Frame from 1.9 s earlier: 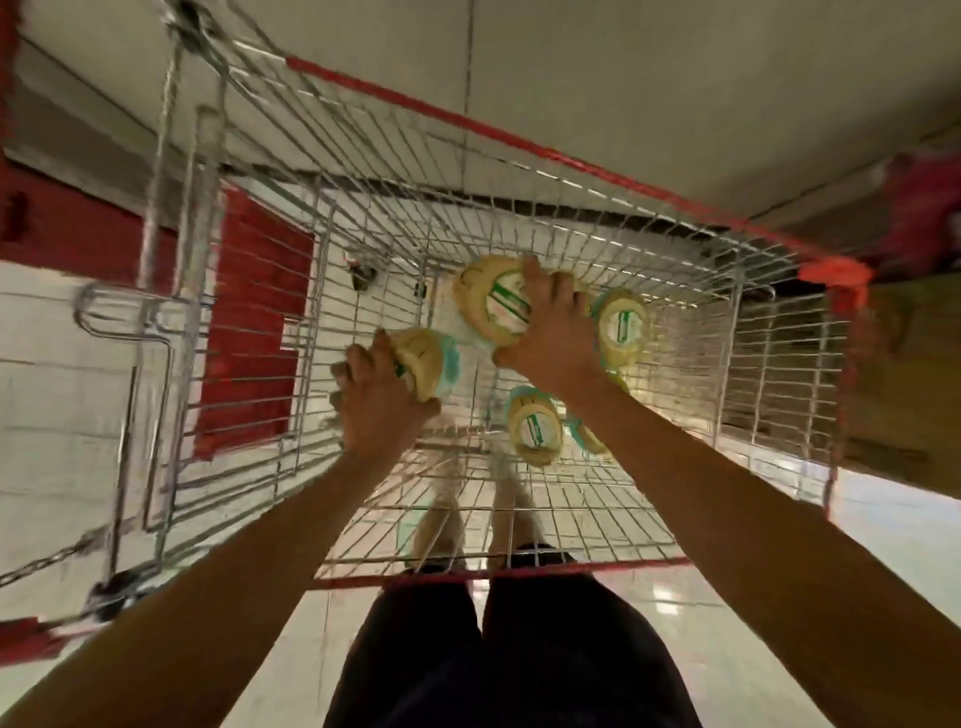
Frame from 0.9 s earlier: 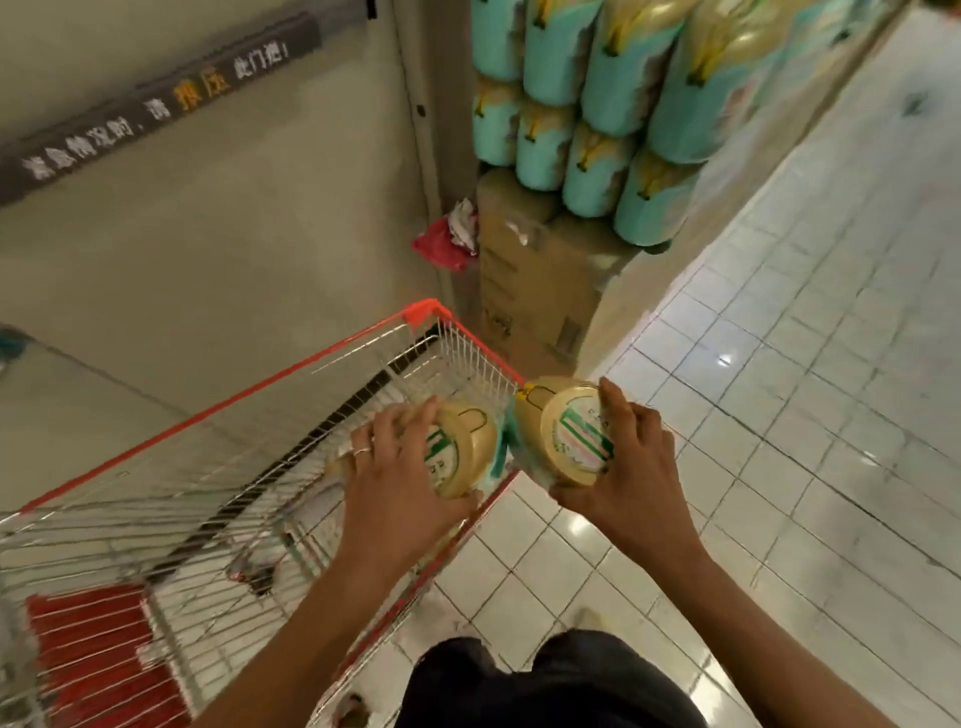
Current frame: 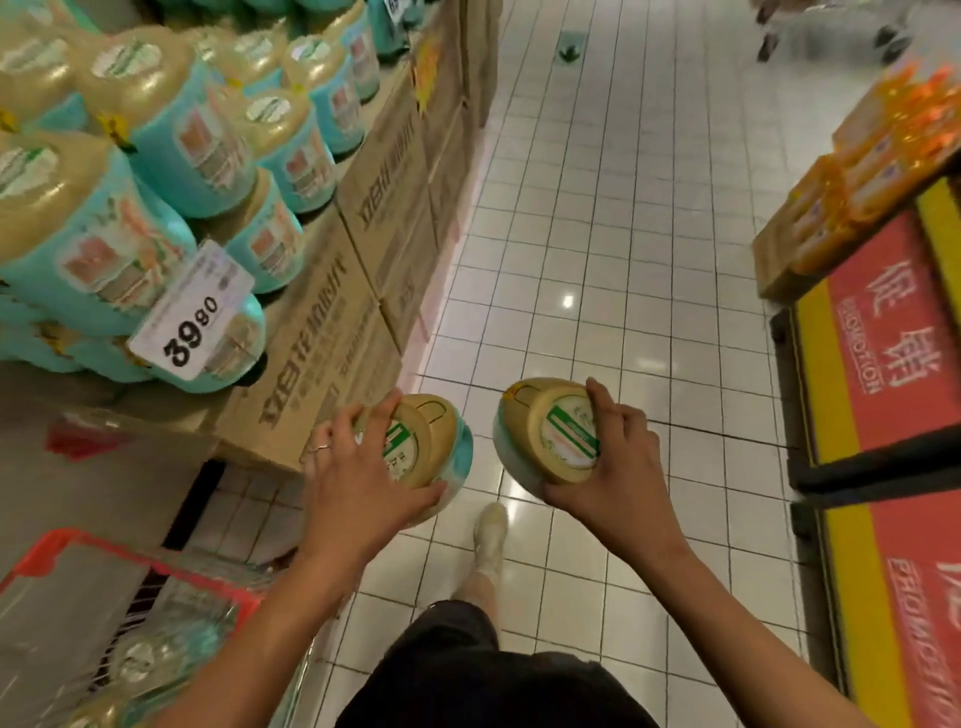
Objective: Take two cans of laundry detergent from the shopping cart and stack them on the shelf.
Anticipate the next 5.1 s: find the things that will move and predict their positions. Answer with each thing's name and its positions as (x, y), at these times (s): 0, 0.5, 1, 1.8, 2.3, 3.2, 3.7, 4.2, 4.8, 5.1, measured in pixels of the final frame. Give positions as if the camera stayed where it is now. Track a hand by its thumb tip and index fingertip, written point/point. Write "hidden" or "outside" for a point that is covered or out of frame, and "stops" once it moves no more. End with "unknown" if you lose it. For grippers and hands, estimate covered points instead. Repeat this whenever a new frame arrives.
teal detergent can with gold lid: (548, 435) (629, 239) (613, 109) outside (113, 22) outside outside stops
teal detergent can with gold lid: (422, 447) (514, 235) (522, 126) (335, 46) (266, 2) (195, 1) (170, 6) (165, 7) stops
left hand: (450, 485)/(394, 389) (541, 245)/(494, 193) (552, 132)/(489, 90) (375, 43)/(285, 6) outside outside (201, 3)/outside (195, 2)/outside (231, 0)/outside (323, 97)/(301, 83)
right hand: (534, 486)/(593, 382) (620, 264)/(669, 196) (622, 126)/(622, 63) outside outside outside outside outside outside (276, 54)/(275, 52)

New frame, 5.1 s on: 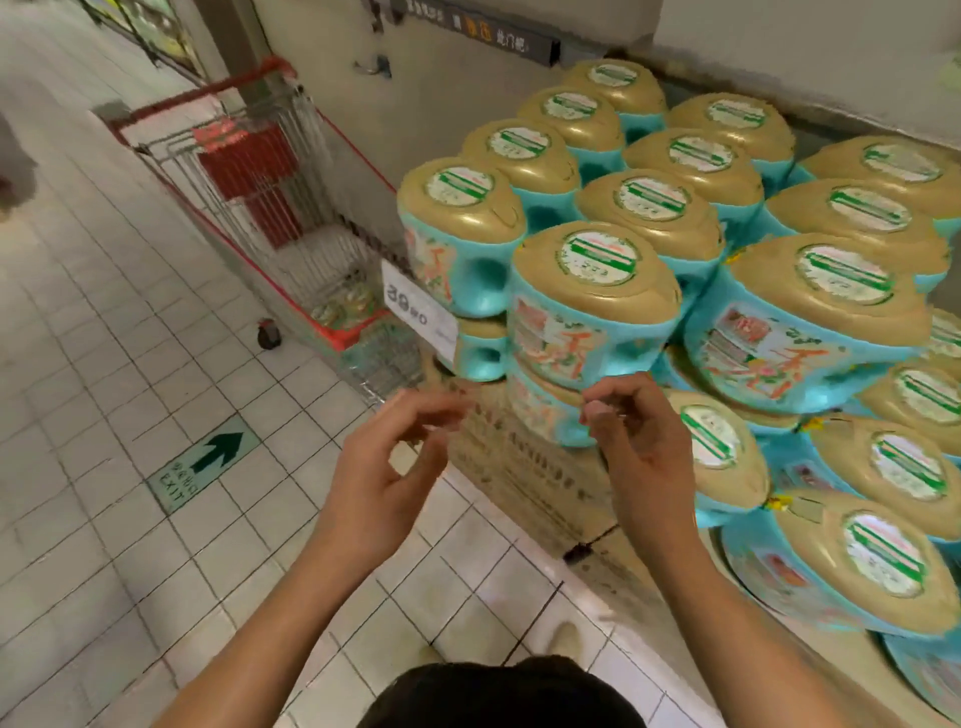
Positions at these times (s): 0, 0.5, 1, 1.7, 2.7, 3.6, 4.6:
teal detergent can with gold lid: hidden hidden hidden hidden (301, 186) (360, 296) (322, 204)
teal detergent can with gold lid: hidden hidden hidden hidden (277, 202) (330, 316) (296, 198)
left hand: (445, 425)/(468, 403) (73, 535)/(92, 508) outside (19, 214)/(37, 214) (277, 198)/(280, 198) (335, 325)/(314, 310) (279, 212)/(305, 184)
right hand: (592, 405)/(588, 403) (275, 441)/(259, 436) (129, 316)/(125, 316) (143, 203)/(138, 202) (308, 185)/(308, 186) (337, 300)/(374, 296) (296, 209)/(344, 207)

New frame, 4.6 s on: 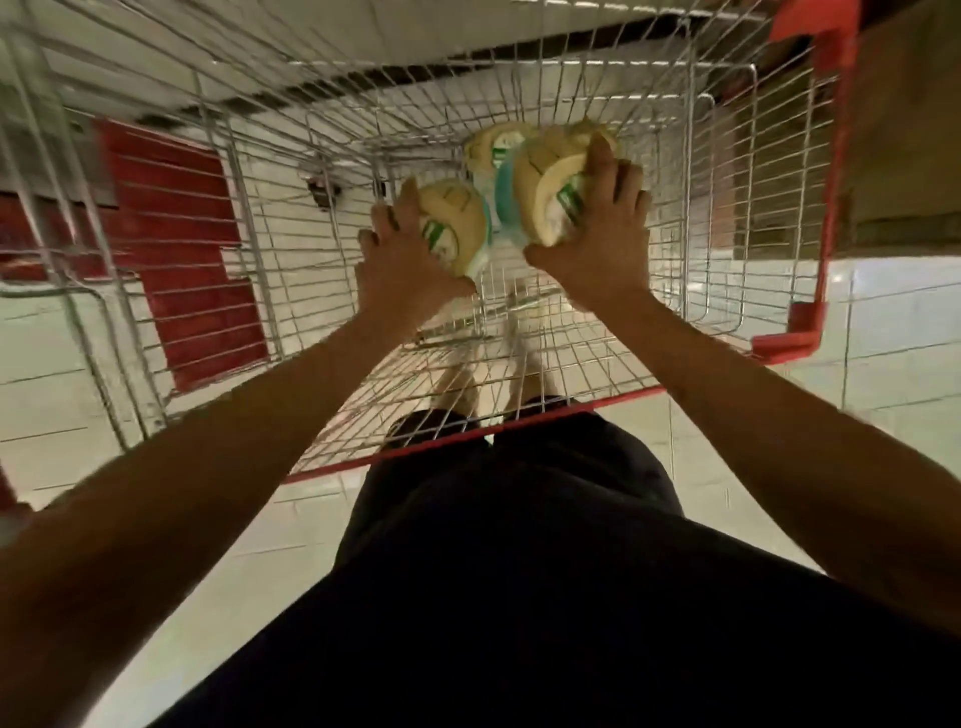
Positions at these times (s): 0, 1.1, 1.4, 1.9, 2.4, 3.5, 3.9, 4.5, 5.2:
teal detergent can with gold lid: (553, 188) outside outside outside outside outside outside hidden hidden
teal detergent can with gold lid: (449, 228) (955, 568) outside outside outside outside outside outside outside
left hand: (475, 288)/(402, 179) (849, 600)/outside outside outside outside outside outside outside outside
right hand: (523, 252)/(603, 144) (906, 687)/outside outside outside outside outside outside unknown

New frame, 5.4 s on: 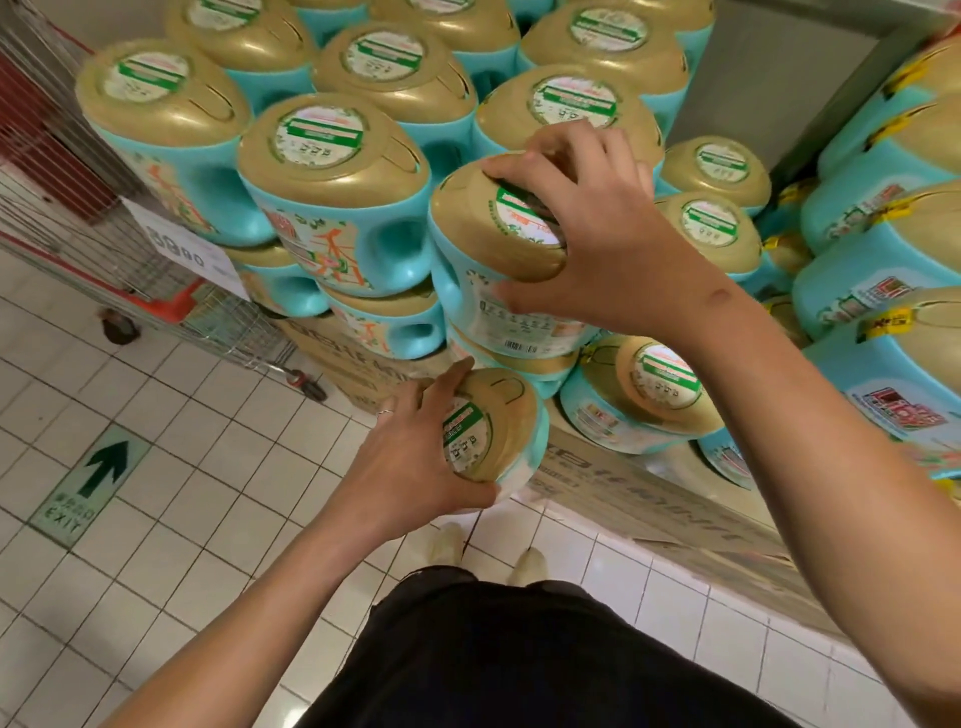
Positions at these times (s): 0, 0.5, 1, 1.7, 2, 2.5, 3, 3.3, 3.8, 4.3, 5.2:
teal detergent can with gold lid: (510, 255) (524, 251) (709, 322) (768, 309) (768, 309) (768, 309) (705, 309) (763, 313) (763, 313) (763, 313) (828, 306)
teal detergent can with gold lid: (494, 429) (485, 425) (521, 442) (517, 287) (522, 261) (537, 262) (519, 242) (501, 242) (499, 245) (499, 249) (514, 251)
left hand: (495, 496)/(469, 357) (487, 484)/(475, 347) (513, 519)/(522, 363) (474, 354)/(596, 185) (497, 318)/(592, 160) (491, 316)/(594, 175) (474, 320)/(466, 268) (501, 377)/(451, 321) (532, 384)/(444, 327) (523, 399)/(449, 345) (655, 441)/(687, 468)
right hand: (499, 293)/(491, 173) (544, 314)/(539, 118) (716, 369)/(722, 205) (499, 369)/(589, 219) (511, 314)/(605, 213) (578, 277)/(616, 188) (652, 308)/(705, 184) (491, 314)/(534, 188) (500, 306)/(543, 207) (492, 311)/(542, 209) (821, 381)/(829, 136)

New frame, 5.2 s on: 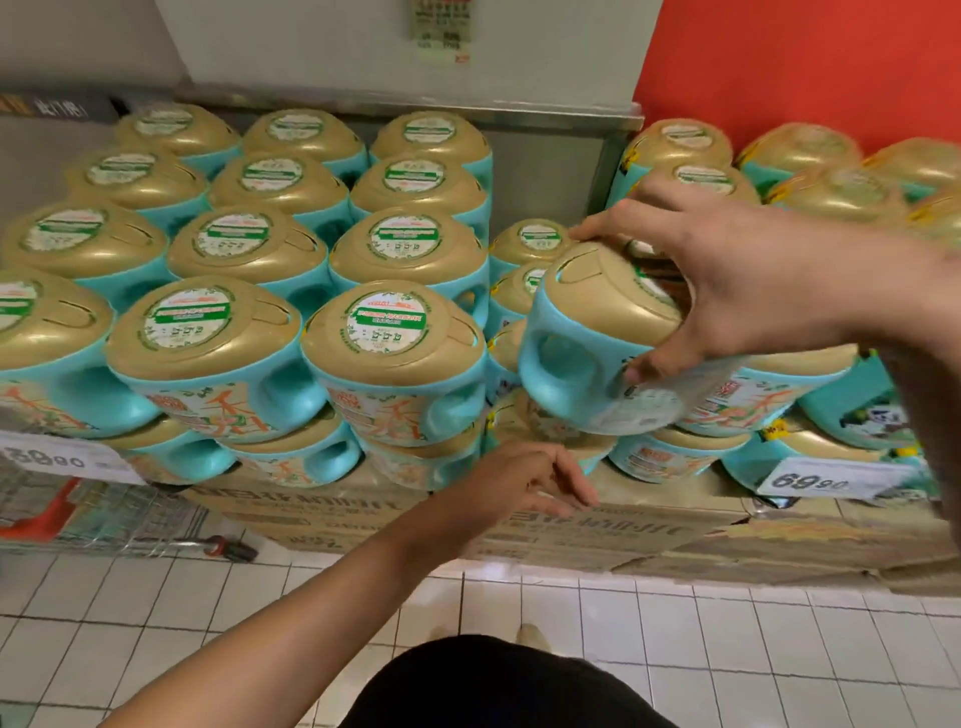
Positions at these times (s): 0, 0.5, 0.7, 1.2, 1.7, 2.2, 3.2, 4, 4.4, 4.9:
teal detergent can with gold lid: (619, 338) (705, 276) (706, 248) (604, 152) (553, 143) (552, 170) (566, 166) (418, 257) hidden hidden
left hand: (561, 474)/(590, 486) (580, 309)/(650, 311) (616, 322)/(646, 284) (570, 265)/(540, 245) (546, 247)/(540, 230) (542, 234)/(524, 228) (543, 223)/(548, 212) (132, 561)/(183, 543) outside outside
right hand: (627, 393)/(570, 234) (717, 348)/(647, 171) (775, 131)/(694, 79) (615, 175)/(567, 23) (562, 166)/(517, 73) (561, 197)/(524, 120) (572, 157)/(556, 119) (339, 431)/(320, 423) outside outside

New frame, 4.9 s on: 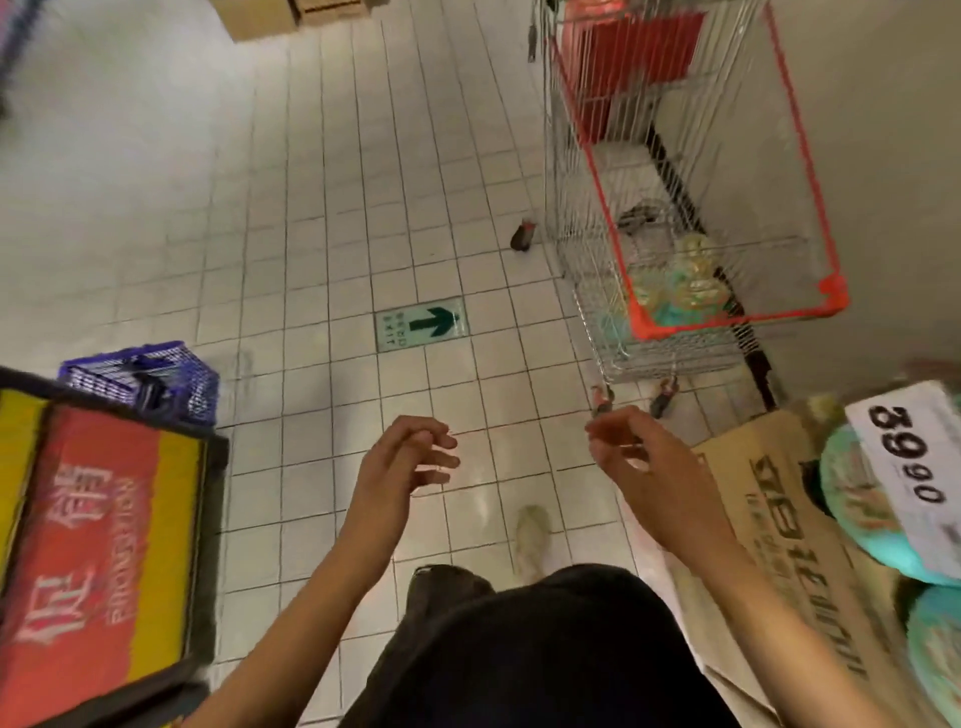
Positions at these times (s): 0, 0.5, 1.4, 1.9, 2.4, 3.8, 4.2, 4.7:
teal detergent can with gold lid: (692, 255) (692, 255) (692, 255) (692, 255) (694, 256) (694, 131) (703, 100) (667, 132)
teal detergent can with gold lid: (695, 297) (695, 297) (695, 297) (695, 297) (702, 297) (718, 188) (697, 170) (583, 205)
left hand: (420, 437)/(443, 437) (380, 276)/(401, 277) (626, 32)/(633, 47) (722, 109)/(725, 108) (678, 240)/(705, 236) (677, 120)/(718, 85) (678, 76)/(741, 43) (634, 86)/(725, 85)
right hand: (589, 443)/(584, 431) (548, 253)/(541, 240) (679, 101)/(681, 85) (715, 145)/(728, 145) (692, 260)/(719, 284) (702, 142)/(769, 152) (691, 112)/(759, 129) (588, 140)/(630, 173)

